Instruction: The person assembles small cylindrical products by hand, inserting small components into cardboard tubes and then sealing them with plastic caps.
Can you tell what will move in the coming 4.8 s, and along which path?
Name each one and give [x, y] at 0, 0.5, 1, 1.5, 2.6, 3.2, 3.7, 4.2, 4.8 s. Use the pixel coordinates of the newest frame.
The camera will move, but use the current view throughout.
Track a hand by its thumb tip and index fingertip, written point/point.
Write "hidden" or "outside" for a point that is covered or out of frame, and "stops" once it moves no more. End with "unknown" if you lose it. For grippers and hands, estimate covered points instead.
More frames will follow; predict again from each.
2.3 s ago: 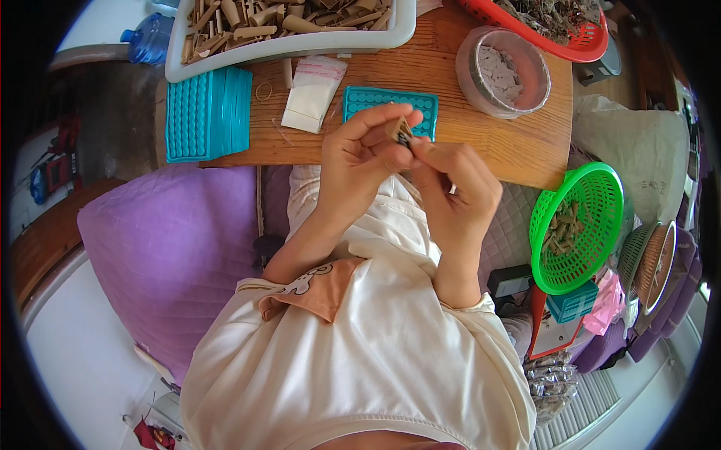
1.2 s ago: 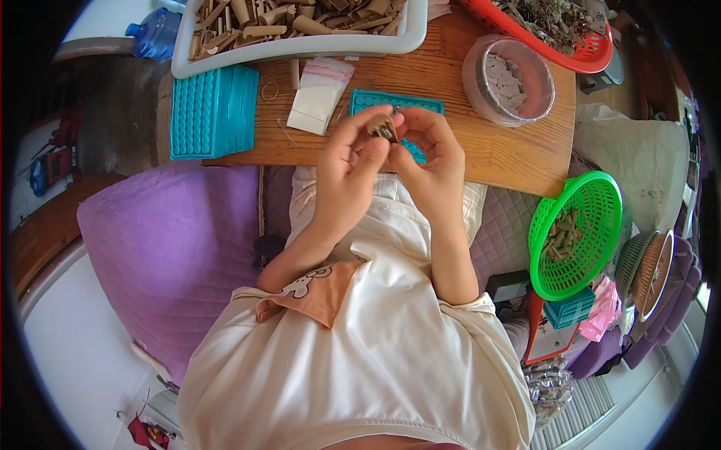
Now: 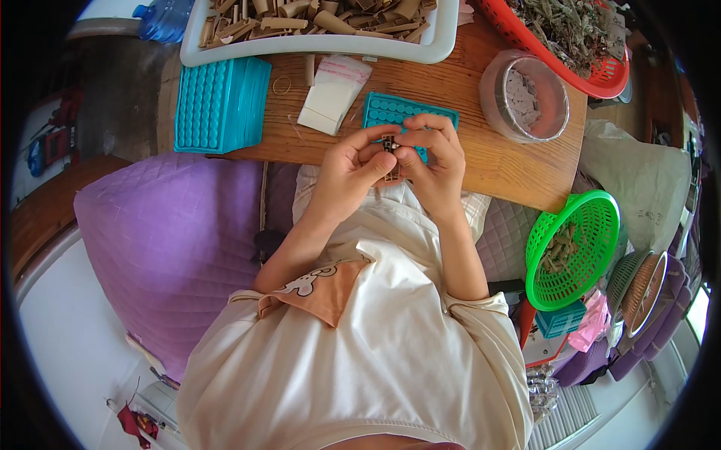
brown tube half-shell: [389, 159] [380, 161] [393, 161] [359, 153] [374, 190] [298, 141] [348, 136] [407, 149] [433, 157]
brown tube half-shell cover: [310, 70] [310, 70] [310, 70] [310, 70] [310, 70] [350, 89] [400, 118] [426, 153] [447, 156]
silver button battery: hidden [416, 120] [401, 148] hidden hidden hidden hidden hidden hidden
left hand: [391, 155]/[396, 131] [381, 152]/[393, 138] [394, 159]/[401, 134] [358, 142]/[369, 130] [372, 194]/[389, 178] [279, 139]/[290, 112] [333, 135]/[343, 105] [412, 166]/[410, 126] [435, 173]/[434, 132]
right hand: [396, 149]/[402, 141] [425, 124]/[425, 112] [405, 156]/[409, 149] [418, 130]/[419, 115] [380, 161]/[367, 133] [308, 81]/[310, 69] [396, 140]/[401, 111] [414, 174]/[431, 146] [432, 174]/[450, 153]

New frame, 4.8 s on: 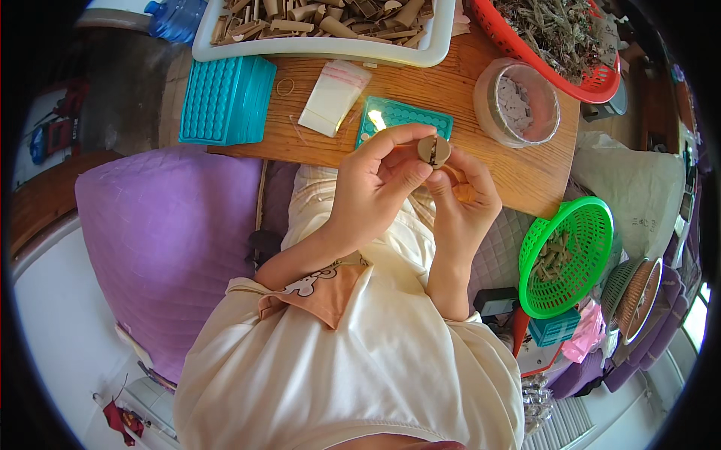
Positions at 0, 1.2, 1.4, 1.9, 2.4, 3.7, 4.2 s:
brown tube half-shell: [427, 151] [379, 129] [398, 134] [408, 147] [410, 169] hidden hidden
brown tube half-shell cover: [440, 152] [386, 130] [405, 134] [411, 148] [412, 170] hidden hidden
small clear plastic tab: hidden hidden hidden [462, 129] [426, 153] hidden hidden
left hand: [428, 165]/[429, 128] [362, 113]/[396, 102] [388, 130]/[405, 110] [383, 124]/[418, 125] [404, 153]/[421, 150] [430, 117]/[435, 103] [399, 8]/outside
right hand: [426, 169]/[443, 150] [513, 100]/[511, 91] [514, 98]/[510, 91] [491, 131]/[486, 117] [438, 162]/[437, 136] [564, 196]/[565, 188] [571, 186]/[576, 173]

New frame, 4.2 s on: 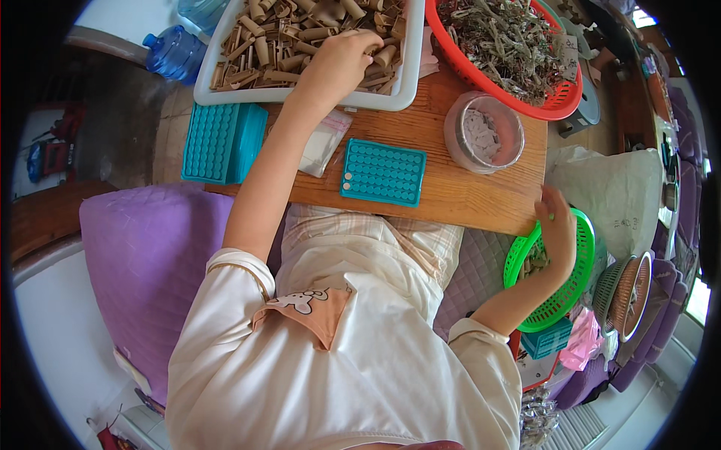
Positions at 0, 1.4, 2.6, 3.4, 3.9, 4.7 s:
brown tube half-shell: hidden [370, 185] [377, 203] [389, 190] [393, 201] [384, 191]
small LED module with wire leads: hidden [406, 156] [406, 207] [409, 203] [402, 209] [385, 190]
left hand: [372, 56]/[380, 39] [387, 190]/[393, 163] [405, 214]/[400, 198] [384, 186]/[392, 166] [398, 224]/[402, 180] [376, 189]/[383, 159]
right hand: [541, 201]/[546, 188] [422, 160]/[433, 139] [417, 213]/[418, 199] [410, 206]/[422, 199] [405, 215]/[414, 213] [401, 213]/[411, 212]

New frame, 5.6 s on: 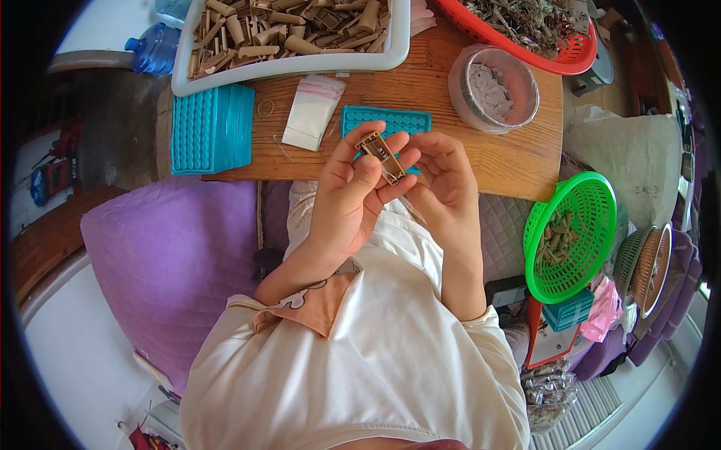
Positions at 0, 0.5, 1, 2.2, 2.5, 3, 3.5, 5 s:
brown tube half-shell: [381, 157] [378, 174] [305, 177] [310, 182] [321, 185] [313, 181] [316, 182] [193, 128]
teal battery tray: [385, 136] [385, 136] [385, 136] [385, 136] [385, 136] [385, 136] [380, 141] [208, 134]
silver button battery: [344, 157] [344, 157] [344, 157] [335, 166] [333, 169] hidden hidden hidden
small LED module with wire leads: [382, 154] [382, 179] hidden hidden hidden hidden hidden hidden
left hand: [369, 156]/[377, 125] [385, 188]/[384, 155] [299, 173]/[306, 151] [305, 171]/[317, 157] [320, 177]/[328, 160] [312, 171]/[324, 162] [310, 172]/[321, 161] [194, 128]/[185, 118]
right hand: [412, 185]/[417, 142] [383, 176]/[390, 144] [356, 150]/[355, 135] [355, 161]/[346, 146] [342, 171]/[343, 163] [391, 171]/[376, 112] [416, 134]/[393, 106] [219, 148]/[210, 121]

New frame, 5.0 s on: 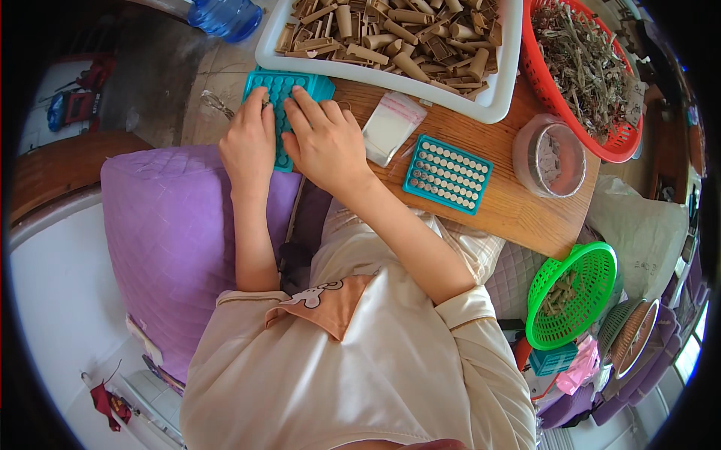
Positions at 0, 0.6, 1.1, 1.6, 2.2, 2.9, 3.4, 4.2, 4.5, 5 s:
brown tube half-shell: [266, 105] [247, 97] [187, 142] [425, 223] [440, 212] [430, 214] [417, 207] [419, 179] [427, 177] [442, 181]
brown tube half-shell cover: hidden hidden hidden hidden hidden hidden hidden [465, 63] [475, 159] [451, 182]
teal battery tray: [282, 116] [285, 109] [267, 111] stops
left hand: [267, 105]/[261, 92] [256, 93]/[249, 77] [180, 137]/[173, 121] [424, 215]/[439, 208] [445, 213]/[453, 192] [437, 219]/[443, 202] [420, 216]/[432, 206] [414, 169]/[426, 151] [422, 174]/[430, 149] [448, 197]/[451, 166]
right hand: [292, 135]/[292, 104] [295, 123]/[299, 95] [398, 138]/[395, 121] [495, 170]/[494, 159] [463, 201]/[468, 196] [444, 215]/[448, 212] [443, 173]/[440, 146] [464, 80]/[462, 50] [473, 173]/[479, 148] [446, 196]/[456, 182]

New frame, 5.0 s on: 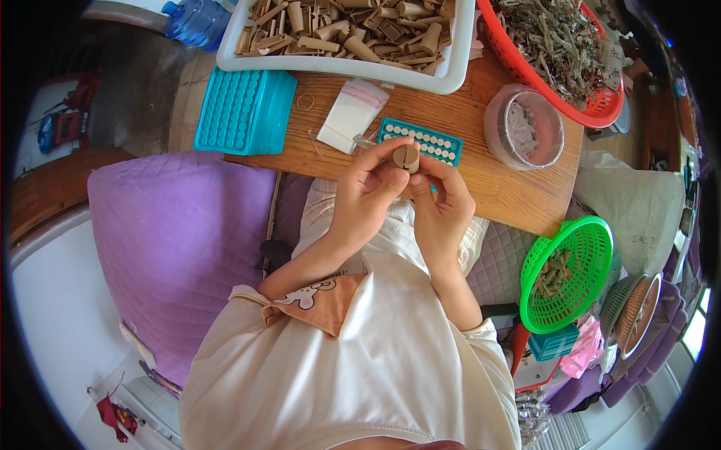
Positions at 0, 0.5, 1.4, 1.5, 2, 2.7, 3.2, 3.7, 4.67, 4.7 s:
brown tube half-shell: [400, 157] [416, 163] [384, 144] [379, 147] [411, 178] [418, 175] [421, 179] [399, 177] [420, 175] [421, 174]
brown tube half-shell cover: [412, 159] [428, 165] [390, 143] [383, 147] [414, 177] [419, 175] [423, 179] [401, 177] [423, 175] [424, 174]
left hand: [407, 173]/[410, 142] [423, 181]/[426, 146] [376, 132]/[400, 123] [366, 133]/[400, 129] [392, 162]/[422, 152] [395, 153]/[427, 154] [403, 159]/[434, 155] [396, 159]/[414, 160] [413, 152]/[431, 165] [413, 153]/[431, 166]
right hand: [409, 174]/[418, 158] [421, 182]/[433, 167] [487, 139]/[490, 130] [519, 123]/[523, 118] [525, 115]/[523, 112] [450, 151]/[453, 145] [447, 164]/[449, 159] [417, 164]/[419, 159] [438, 157]/[440, 159] [438, 157]/[440, 159]

